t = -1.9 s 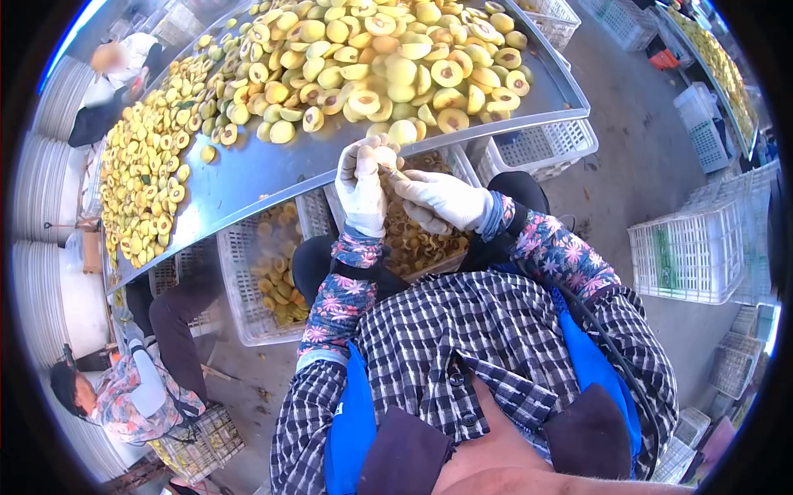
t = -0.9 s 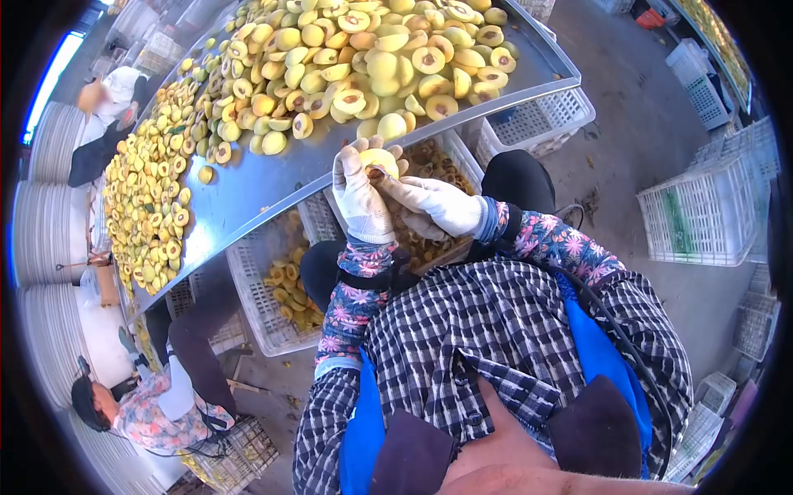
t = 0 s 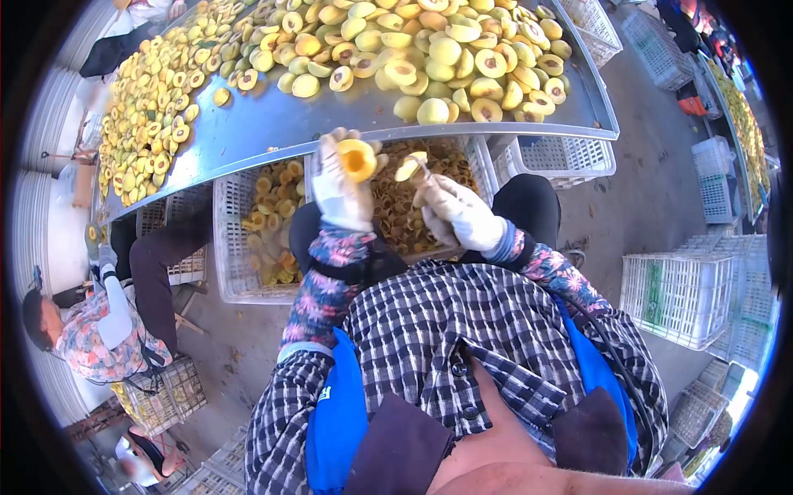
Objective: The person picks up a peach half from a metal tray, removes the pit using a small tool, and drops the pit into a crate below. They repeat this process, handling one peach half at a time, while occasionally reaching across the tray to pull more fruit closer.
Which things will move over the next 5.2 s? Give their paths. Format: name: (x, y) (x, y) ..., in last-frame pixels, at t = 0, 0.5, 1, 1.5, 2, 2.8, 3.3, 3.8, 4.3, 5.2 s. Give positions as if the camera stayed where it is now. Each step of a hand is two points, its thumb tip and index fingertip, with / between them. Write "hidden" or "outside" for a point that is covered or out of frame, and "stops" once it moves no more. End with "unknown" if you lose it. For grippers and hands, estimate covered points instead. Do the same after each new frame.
small pitting knife: (425, 176) (444, 209) (455, 201) (432, 128) (422, 148) (430, 164) (454, 214) (452, 221) (432, 137) (440, 134)
yellow peach half: (400, 72) (400, 72) (402, 70) (407, 117) (410, 128) (426, 138) hidden hidden hidden hidden
yellow peach half: (341, 78) (341, 78) (341, 78) (341, 78) (341, 78) (341, 78) (341, 78) (344, 91) (378, 102) (412, 120)
left hand: (323, 141)/(341, 135) (321, 107)/(308, 101) (405, 66)/(394, 59) (362, 95)/(393, 82) (375, 106)/(397, 96) (409, 95)/(433, 107) (278, 137)/(264, 121) (356, 99)/(348, 86) (339, 83)/(380, 75) (388, 116)/(400, 91)
right hand: (430, 189)/(419, 203) (448, 228)/(446, 202) (454, 222)/(456, 200) (429, 155)/(449, 115) (425, 174)/(443, 143) (453, 157)/(433, 192) (463, 234)/(450, 202) (458, 241)/(446, 209) (435, 163)/(442, 124) (435, 163)/(447, 140)

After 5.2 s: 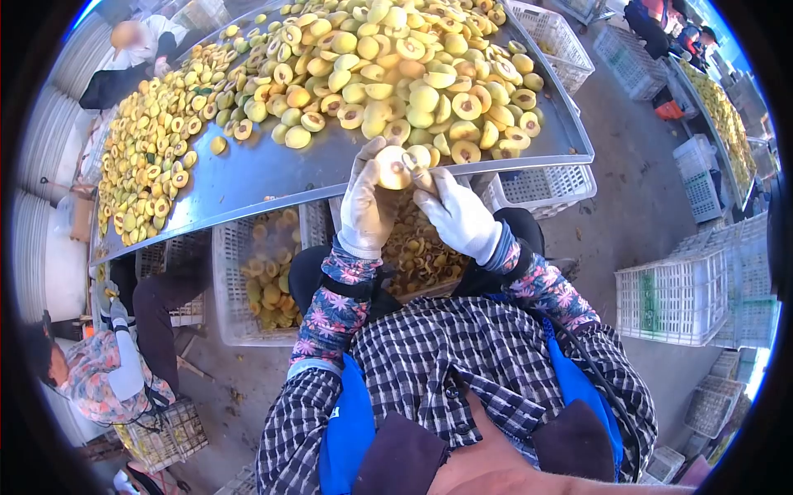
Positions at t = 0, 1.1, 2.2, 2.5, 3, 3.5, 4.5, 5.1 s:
small pitting knife: (420, 177) (404, 206) (430, 252) (423, 249) (435, 235) (419, 157) (407, 170) (408, 177)
yellow peach half: (394, 167) (391, 189) hidden hidden hidden hidden hidden hidden
yellow peach half: (396, 131) (396, 131) (396, 131) (396, 131) (390, 139) (384, 140) (394, 153) (397, 155)
left hand: (372, 165)/(382, 141) (354, 163)/(386, 164) (277, 206)/(267, 197) (372, 141)/(375, 130) (399, 146)/(384, 132) (350, 116)/(384, 112) (362, 140)/(382, 130) (363, 142)/(382, 137)
right hand: (417, 204)/(427, 182) (407, 224)/(412, 207) (434, 267)/(428, 245) (434, 274)/(424, 248) (437, 258)/(427, 229) (422, 181)/(433, 153) (406, 193)/(418, 175) (409, 201)/(420, 181)

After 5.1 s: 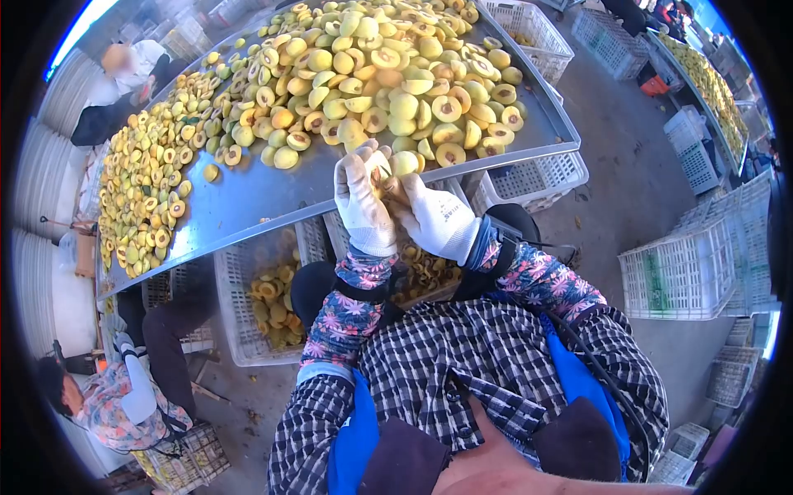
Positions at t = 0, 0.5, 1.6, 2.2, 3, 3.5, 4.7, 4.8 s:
small pitting knife: (393, 189) (401, 199) (428, 263) (440, 249) (396, 203) (398, 212) (433, 261) (424, 258)
yellow peach half: (378, 170) (393, 178) hidden hidden hidden hidden hidden hidden
yellow peach half: (404, 163) (404, 163) (404, 163) (392, 159) (380, 192) (392, 200) hidden hidden
left hand: (343, 161)/(363, 153) (366, 154)/(387, 162) (284, 221)/(273, 213) (382, 146)/(385, 136) (337, 165)/(369, 166) (357, 160)/(384, 174) (285, 219)/(277, 213) (285, 218)/(271, 204)
right hand: (397, 213)/(405, 192) (403, 213)/(401, 221) (437, 278)/(425, 255) (444, 265)/(439, 243) (401, 228)/(409, 207) (403, 228)/(397, 227) (438, 275)/(428, 257) (439, 274)/(424, 253)

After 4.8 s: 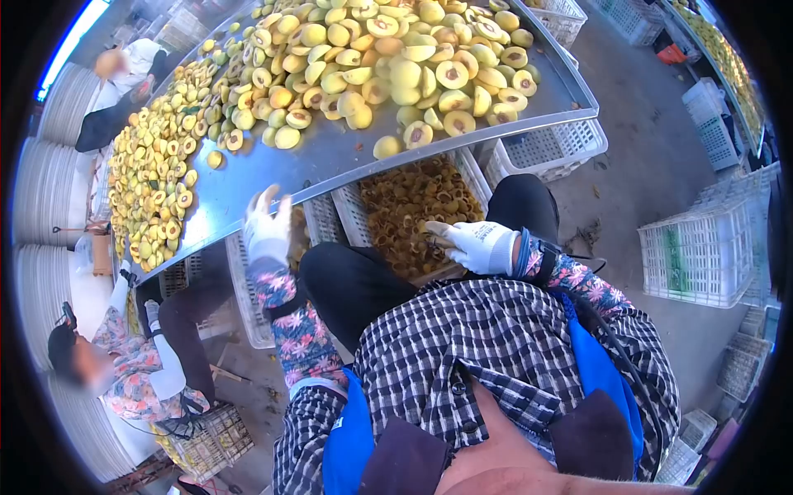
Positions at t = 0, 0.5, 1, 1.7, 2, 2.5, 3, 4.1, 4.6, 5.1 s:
small pitting knife: (434, 235) (440, 241) (400, 172) (400, 196) (397, 199) (401, 207) (437, 229) (403, 160) (403, 188) (402, 199)
yellow peach half: (387, 147) (378, 135) (362, 158) (384, 185) (385, 183) (387, 182) hidden hidden hidden hidden
yellow peach half: (418, 134) (418, 134) (418, 134) (418, 134) (418, 134) (418, 134) (418, 134) (378, 154) (383, 177) (386, 184)
left hand: (287, 200)/(272, 187) (396, 151)/(378, 129) (332, 140)/(371, 131) (337, 148)/(377, 158) (342, 149)/(374, 163) (353, 145)/(380, 161) (284, 192)/(265, 185) (351, 141)/(368, 129) (355, 135)/(380, 152) (363, 138)/(384, 165)
right hand: (449, 251)/(433, 229) (450, 258)/(432, 234) (407, 199)/(408, 166) (406, 215)/(411, 207) (404, 209)/(400, 224) (409, 218)/(403, 227) (454, 247)/(434, 221) (406, 183)/(413, 151) (410, 211)/(416, 186) (408, 217)/(408, 216)

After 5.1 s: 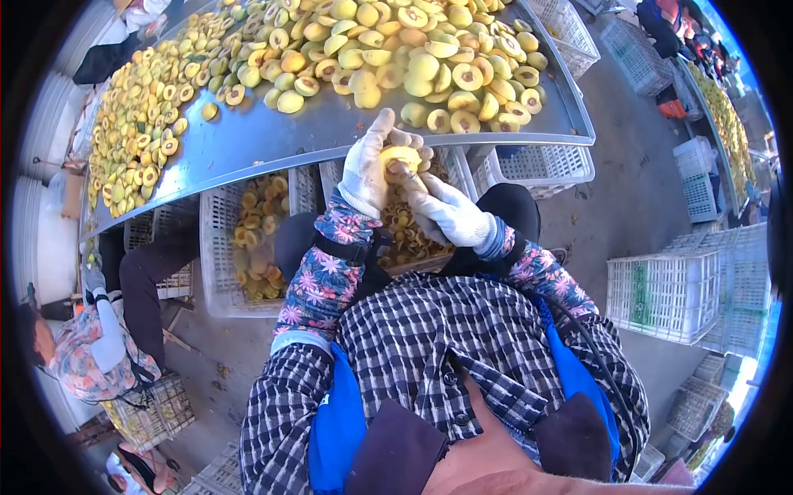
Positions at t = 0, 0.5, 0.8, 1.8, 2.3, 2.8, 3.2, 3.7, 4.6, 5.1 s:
small pitting knife: (408, 181) (407, 180) (407, 187) (430, 205) (423, 145) (404, 148) (398, 148) (397, 158) (406, 167) (409, 169)
yellow peach half: (367, 95) (367, 95) (367, 95) (361, 77) (362, 109) (386, 129) (384, 128) (387, 138) (394, 140) (400, 142)
left hand: (384, 112)/(398, 143) (381, 116)/(394, 142) (375, 122)/(396, 146) (377, 89)/(366, 64) (339, 94)/(369, 86) (359, 112)/(384, 102) (363, 117)/(382, 108) (373, 111)/(392, 118) (370, 108)/(392, 124) (381, 110)/(399, 127)
right hand: (411, 198)/(408, 199) (414, 195)/(403, 203) (406, 205)/(407, 198) (434, 224)/(445, 215) (425, 169)/(433, 142) (403, 173)/(419, 141) (396, 174)/(409, 155) (397, 185)/(408, 163) (406, 178)/(400, 187) (406, 176)/(398, 178)

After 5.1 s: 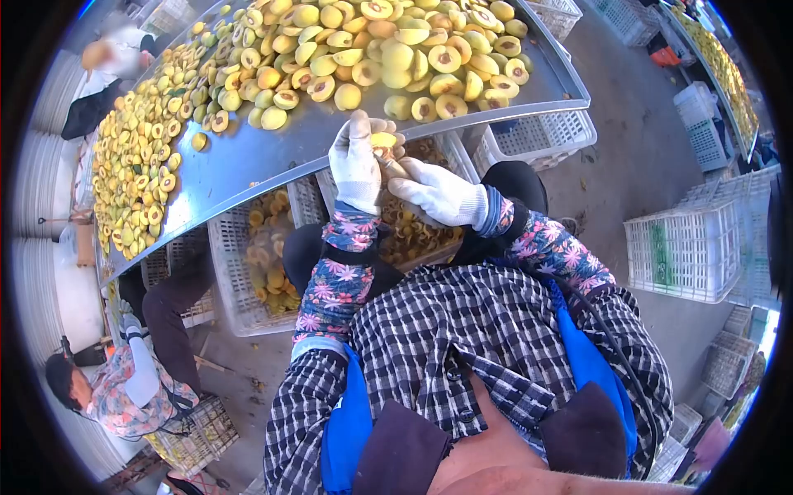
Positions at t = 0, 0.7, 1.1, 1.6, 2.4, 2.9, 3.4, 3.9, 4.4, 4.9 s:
small pitting knife: (393, 168) (437, 219) (424, 227) (404, 148) (389, 149) (409, 131) (394, 120) (389, 158) (393, 169) (394, 175)
yellow peach half: (321, 88) (321, 88) (319, 87) (333, 118) (368, 136) (360, 139) (373, 143) (368, 151) (371, 155) (375, 159)
left hand: (352, 114)/(375, 127) (248, 189)/(236, 183) (364, 104)/(349, 77) (293, 103)/(332, 95) (335, 119)/(360, 110) (332, 131)/(351, 113) (339, 129)/(374, 114) (324, 133)/(372, 128) (331, 136)/(371, 136) (342, 130)/(372, 137)
right hand: (390, 176)/(384, 178) (447, 235)/(434, 209) (432, 244)/(420, 217) (408, 169)/(409, 137) (391, 173)/(395, 145) (404, 157)/(416, 132) (389, 155)/(398, 131) (395, 180)/(405, 160) (398, 187)/(406, 170) (394, 186)/(403, 176)

